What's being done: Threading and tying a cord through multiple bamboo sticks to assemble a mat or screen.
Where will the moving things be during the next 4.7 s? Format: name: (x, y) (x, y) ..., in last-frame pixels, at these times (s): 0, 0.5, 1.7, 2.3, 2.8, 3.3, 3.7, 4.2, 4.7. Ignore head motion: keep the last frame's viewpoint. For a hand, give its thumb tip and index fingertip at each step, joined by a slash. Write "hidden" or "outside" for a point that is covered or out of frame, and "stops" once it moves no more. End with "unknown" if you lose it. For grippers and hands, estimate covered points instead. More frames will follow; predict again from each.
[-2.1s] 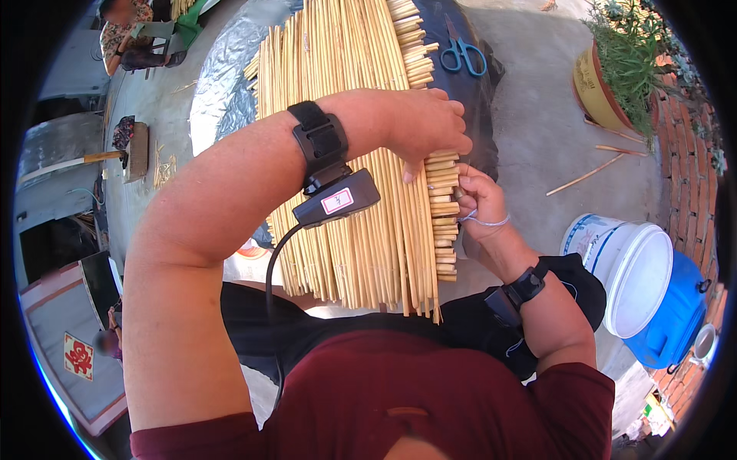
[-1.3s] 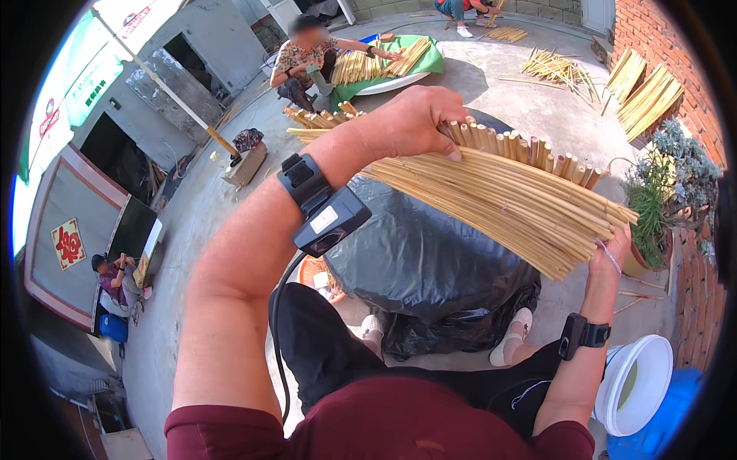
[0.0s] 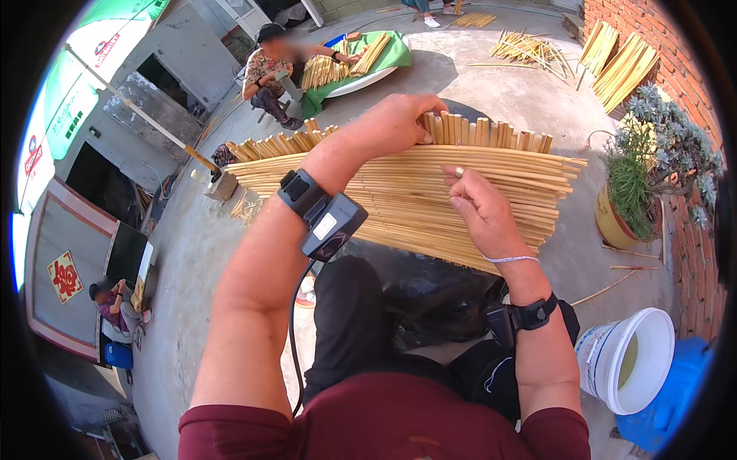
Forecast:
bamboo stick mat: (420, 190) (430, 190) (425, 204) (413, 204) (409, 201) (399, 207) (400, 210) (406, 208) (407, 210)
thin white-blue cord: (507, 260) (508, 240) (527, 249) (505, 238) (501, 236) (507, 234) (505, 235) (510, 237) (508, 245)
left hand: (425, 135)/(441, 108) (455, 126)/(441, 123) (448, 165)/(453, 140) (450, 164)/(452, 138) (444, 160)/(450, 137) (396, 175)/(408, 138) (388, 178)/(403, 149) (386, 176)/(421, 141) (423, 173)/(436, 157)
right hand: (455, 197)/(458, 196) (465, 174)/(466, 174) (505, 152)/(510, 155) (471, 145)/(461, 130) (466, 142)/(457, 130) (472, 144)/(465, 129) (473, 146)/(466, 132) (476, 148)/(466, 132) (473, 158)/(460, 143)

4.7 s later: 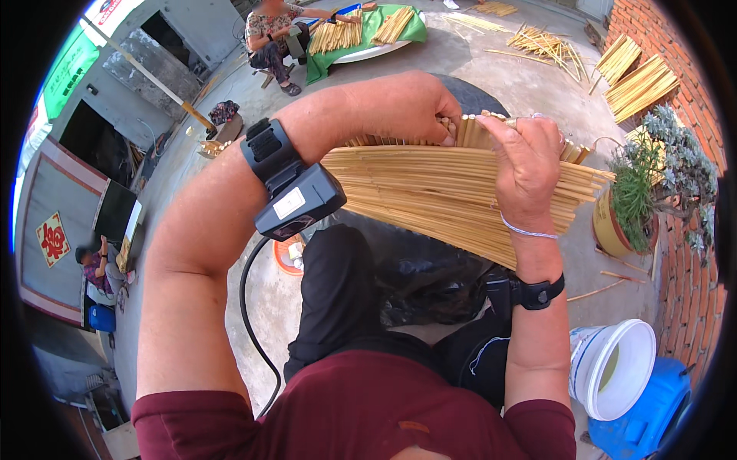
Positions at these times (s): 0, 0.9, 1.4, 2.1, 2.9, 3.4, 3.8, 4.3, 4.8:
bamboo stick mat: (420, 181) (427, 191) (433, 190) (421, 188) (397, 196) (381, 221) (376, 226) (366, 259) (365, 267)
metal sewing needle: hidden hidden hidden (597, 169) (561, 252) (537, 289) (555, 292) (592, 297) (424, 313)
thin white-blue cord: (523, 231) (524, 241) (525, 240) (555, 271) (556, 331) (508, 352) (476, 350) (536, 359) (500, 352)
left hand: (442, 144)/(456, 130) (454, 151)/(460, 126) (463, 160)/(465, 130) (471, 149)/(479, 127) (470, 160)/(475, 131) (459, 196)/(465, 169) (452, 203)/(458, 175) (418, 263)/(415, 253) (370, 325)/(373, 321)
right hand: (498, 136)/(487, 119) (496, 146)/(487, 127) (494, 145)/(485, 128) (596, 189)/(595, 179) (531, 277)/(535, 278) (519, 298)/(524, 300) (502, 302)/(503, 306) (580, 316)/(585, 304) (453, 309)/(439, 305)

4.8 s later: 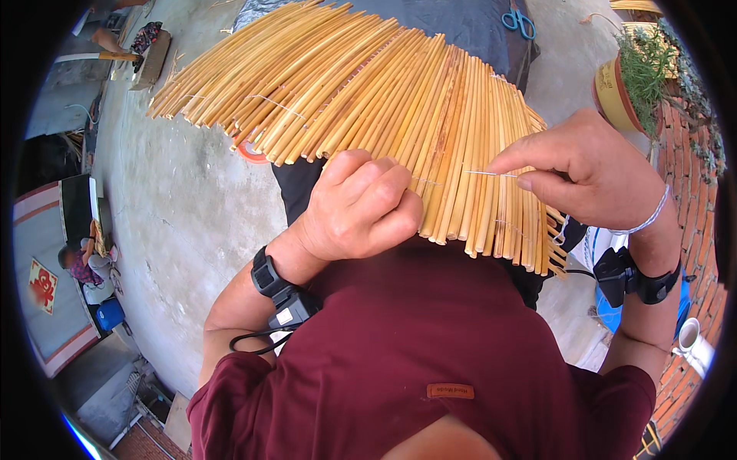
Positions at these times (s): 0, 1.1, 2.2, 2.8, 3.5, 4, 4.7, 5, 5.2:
bamboo stick mat: (380, 115) (361, 113) (340, 38) outside outside outside outside outside outside
metal sewing needle: (493, 174) (432, 168) hidden hidden hidden hidden hidden hidden hidden
thin white-blue cord: (610, 232) (556, 181) outside outside outside outside hidden hidden outside
left hand: (400, 200)/(410, 195) (397, 198)/(402, 187) (343, 28)/outside outside outside outside outside outside outside/(462, 1)
right hand: (536, 166)/(514, 160) (472, 143)/(455, 152) outside outside outside outside outside (530, 13)/(488, 1) (525, 19)/(484, 2)

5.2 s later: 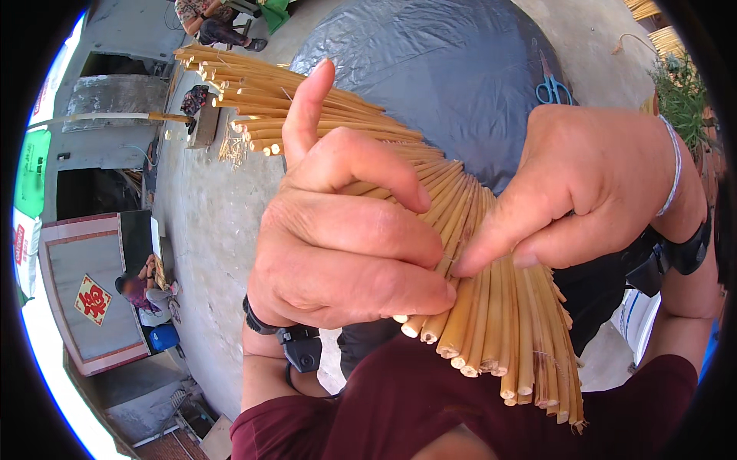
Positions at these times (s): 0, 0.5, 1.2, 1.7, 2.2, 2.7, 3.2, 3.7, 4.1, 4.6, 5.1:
bamboo stick mat: (438, 213) (440, 212) (444, 203) (409, 198) (412, 190) (404, 184) (407, 179) (402, 172) (405, 170) stops
thin white-blue cord: (675, 178) (676, 169) (678, 160) (682, 168) (680, 157) (661, 135) (658, 132) (664, 136) (665, 129) (630, 195) (624, 176)
left hand: (439, 274)/(439, 291) (435, 282)/(427, 289) (444, 270)/(426, 284) (438, 209)/(437, 150) (449, 180)/(458, 144) (451, 181)/(454, 154) (454, 174)/(455, 152) (457, 188)/(448, 173) (464, 183)/(456, 168) (467, 185)/(458, 162) (466, 189)/(457, 166)
right hand: (522, 257)/(471, 267) (531, 239)/(488, 250) (524, 234)/(485, 252) (549, 181)/(516, 182) (562, 143)/(525, 145) (534, 153)/(511, 153) (530, 150)/(513, 149) (545, 160)/(514, 161) (545, 161)/(516, 157) (526, 169)/(515, 161) (532, 162)/(510, 166)

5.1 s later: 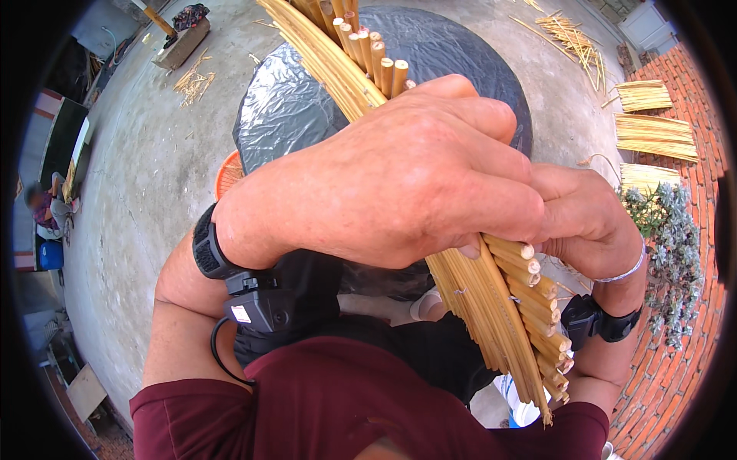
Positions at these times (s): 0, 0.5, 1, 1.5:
thin white-blue cord: (590, 278) (589, 269) (595, 286) (585, 263)
left hand: (484, 247)/(491, 228) (481, 240)/(494, 232) (468, 232)/(492, 232) (470, 231)/(489, 232)
right hand: (524, 243)/(514, 241) (515, 238)/(509, 234) (506, 244)/(515, 232) (525, 227)/(531, 222)

